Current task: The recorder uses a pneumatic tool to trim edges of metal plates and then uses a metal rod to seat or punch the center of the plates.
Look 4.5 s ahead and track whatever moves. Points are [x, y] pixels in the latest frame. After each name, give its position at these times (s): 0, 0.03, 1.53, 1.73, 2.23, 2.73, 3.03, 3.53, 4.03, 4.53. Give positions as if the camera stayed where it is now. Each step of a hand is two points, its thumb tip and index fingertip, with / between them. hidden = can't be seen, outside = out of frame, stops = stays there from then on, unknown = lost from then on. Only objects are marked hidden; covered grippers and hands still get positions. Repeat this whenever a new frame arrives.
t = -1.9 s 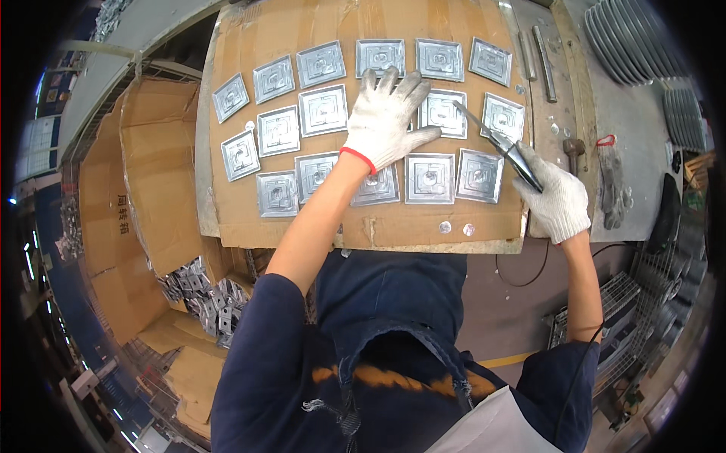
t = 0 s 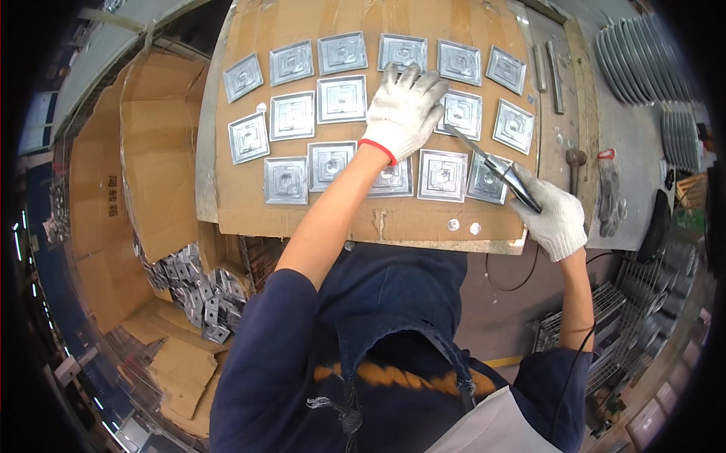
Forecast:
pneumatic filing tool: [505, 177] [505, 177] [546, 181] [544, 177] [536, 174] [545, 196] [544, 198] [532, 192] [534, 193] [561, 152]
left hand: [442, 111]/[443, 85] [442, 110]/[443, 85] [481, 148]/[483, 101] [482, 148]/[483, 101] [485, 149]/[486, 102] [485, 148]/[487, 101] [485, 148]/[485, 101] [479, 126]/[483, 101] [478, 126]/[482, 102] [509, 75]/[510, 46]
right hand: [517, 202]/[519, 166] [515, 201]/[518, 166] [547, 208]/[555, 178] [547, 204]/[553, 173] [539, 200]/[545, 167] [547, 221]/[554, 190] [548, 225]/[555, 193] [538, 220]/[544, 185] [540, 218]/[545, 184] [562, 178]/[570, 154]

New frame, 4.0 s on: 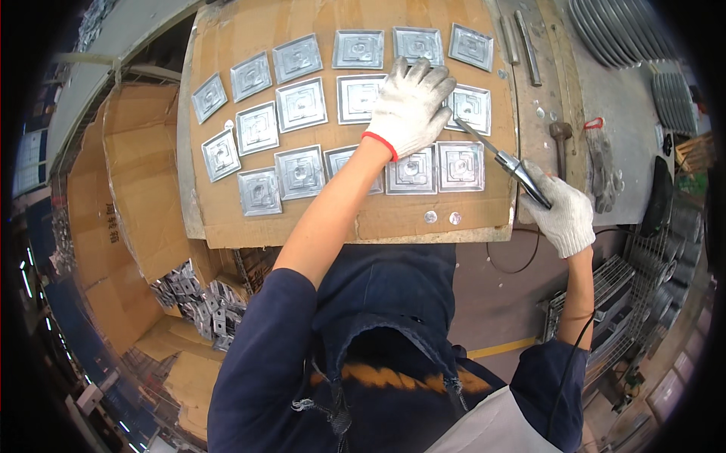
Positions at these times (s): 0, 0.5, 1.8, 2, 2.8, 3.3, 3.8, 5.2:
pneumatic filing tool: [516, 173] [541, 125] [539, 118] [532, 119] [519, 113] [522, 111] [533, 133] [513, 118]
left hand: [446, 110]/[448, 84] [473, 52]/[471, 21] [474, 72]/[461, 33] [464, 83]/[451, 41] [463, 84]/[449, 43] [464, 83]/[450, 42] [463, 83]/[449, 41] [439, 50]/[431, 19]
right hand: [526, 199]/[527, 163] [545, 154]/[552, 126] [537, 141]/[549, 121] [533, 142]/[543, 116] [523, 137]/[532, 111] [525, 135]/[533, 107] [536, 159]/[543, 128] [517, 146]/[524, 115]

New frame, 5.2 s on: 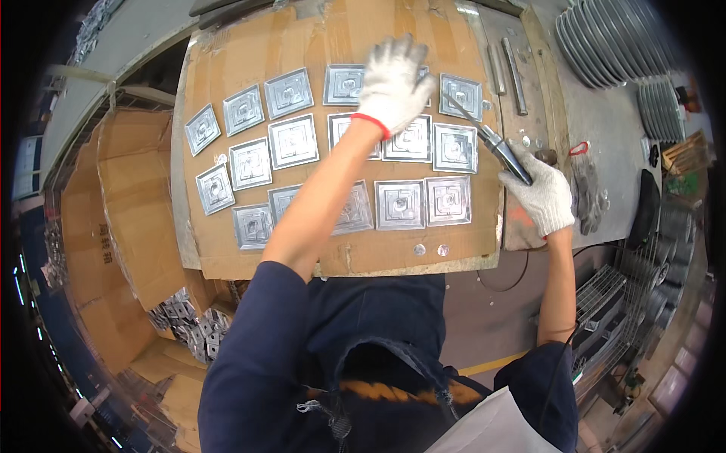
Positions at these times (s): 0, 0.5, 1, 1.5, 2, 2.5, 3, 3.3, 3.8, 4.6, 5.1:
pneumatic filing tool: [500, 149] [476, 119] [466, 120] [474, 126] [482, 138] [463, 137] [514, 174] [469, 183] [430, 106] [415, 115] [409, 113]
left hand: [429, 83]/[422, 52] [399, 101]/[382, 63] [399, 100]/[383, 63] [400, 100]/[383, 63] [399, 98]/[383, 63] [388, 90]/[382, 66] [384, 84]/[383, 67] [380, 74]/[378, 55] [357, 92]/[336, 60] stops
right hand: [504, 177]/[512, 145] [479, 146]/[488, 116] [471, 144]/[476, 111] [480, 152]/[486, 118] [485, 162]/[492, 131] [470, 163]/[474, 127] [522, 183]/[515, 193] [498, 200]/[453, 201] [422, 119]/[433, 98] [413, 132]/[422, 112] [411, 133]/[418, 110]

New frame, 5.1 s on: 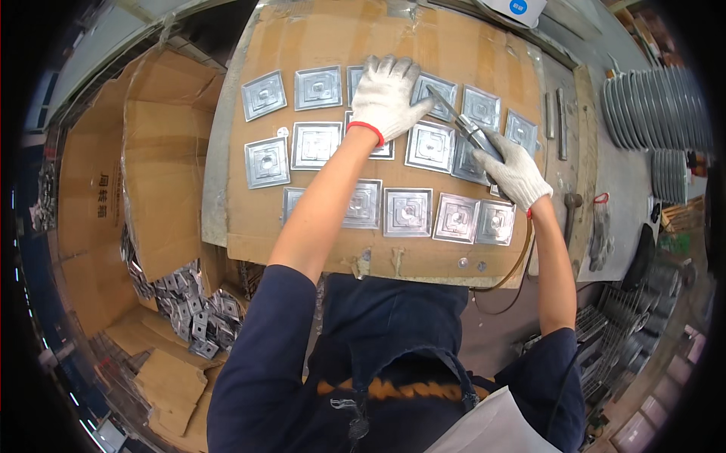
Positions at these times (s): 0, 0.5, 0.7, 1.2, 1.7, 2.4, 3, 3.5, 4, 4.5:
pneumatic filing tool: [475, 136] [489, 161] [487, 159] [473, 156] [482, 164] [445, 126] [441, 127] [421, 122] [427, 127] [445, 143]
left hand: [428, 100]/[413, 69] [421, 93]/[413, 72] [421, 94]/[412, 72] [417, 87]/[412, 75] [417, 87]/[412, 78] [362, 93]/[342, 62] [363, 100]/[349, 68] stops
right hand: [477, 155]/[480, 135] [488, 180]/[495, 161] [485, 177]/[493, 159] [473, 176]/[480, 155] [478, 181]/[485, 158] [443, 145]/[446, 123] [439, 146]/[444, 125] [419, 140]/[424, 122] [428, 145]/[434, 122] [443, 162]/[452, 137]

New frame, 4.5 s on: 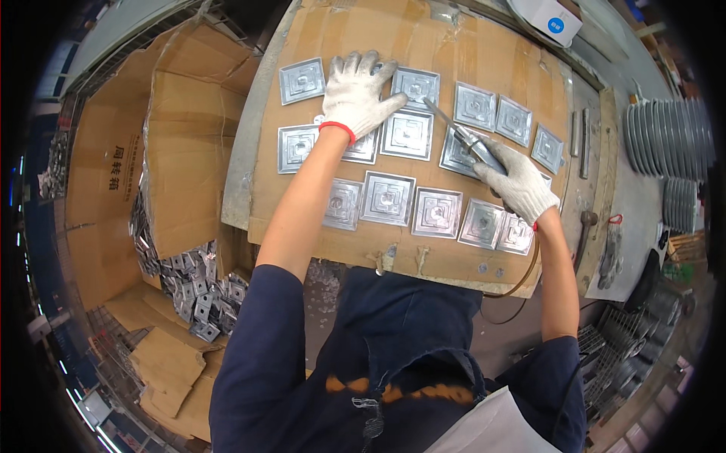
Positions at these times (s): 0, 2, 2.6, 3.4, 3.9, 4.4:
pneumatic filing tool: [478, 149] [430, 118] [417, 116] [428, 132] [413, 133] [389, 117]
left hand: [401, 98]/[391, 66] [357, 95]/[336, 67] [359, 96]/[339, 67] [351, 90]/[337, 66] [342, 87]/[340, 69] [306, 79]/[287, 62]
right hand: [475, 168]/[484, 144] [426, 135]/[435, 115] [412, 133]/[419, 106] [425, 153]/[435, 130] [413, 154]/[421, 122] [385, 137]/[397, 113]

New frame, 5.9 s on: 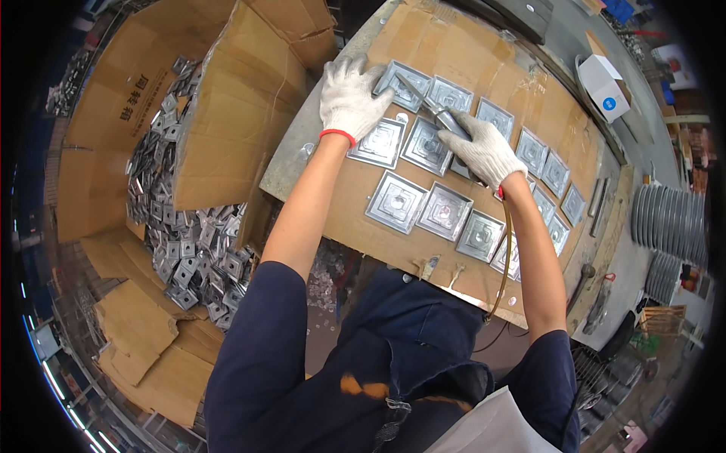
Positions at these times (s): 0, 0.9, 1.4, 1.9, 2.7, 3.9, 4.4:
pneumatic filing tool: [448, 122] [461, 149] [440, 141] [548, 185] [579, 291] stops
short thick metal rod: [596, 197] [596, 197] [596, 197] [596, 197] [602, 194] [555, 213] [312, 215]
long metal rod: [601, 207] [601, 207] [601, 207] [601, 207] [605, 211] [583, 250] [583, 240]
left hand: [391, 92]/[382, 69] [388, 89]/[382, 68] [378, 84]/[381, 72] [365, 85]/[365, 69] [580, 202]/[581, 198] [527, 164]/[540, 153] [328, 210]/[310, 190]
right hand: [442, 138]/[452, 121] [457, 165]/[464, 137] [435, 160]/[445, 144] [528, 217]/[547, 178] [593, 223]/[597, 222] [560, 276]/[555, 261] [567, 255]/[558, 252]

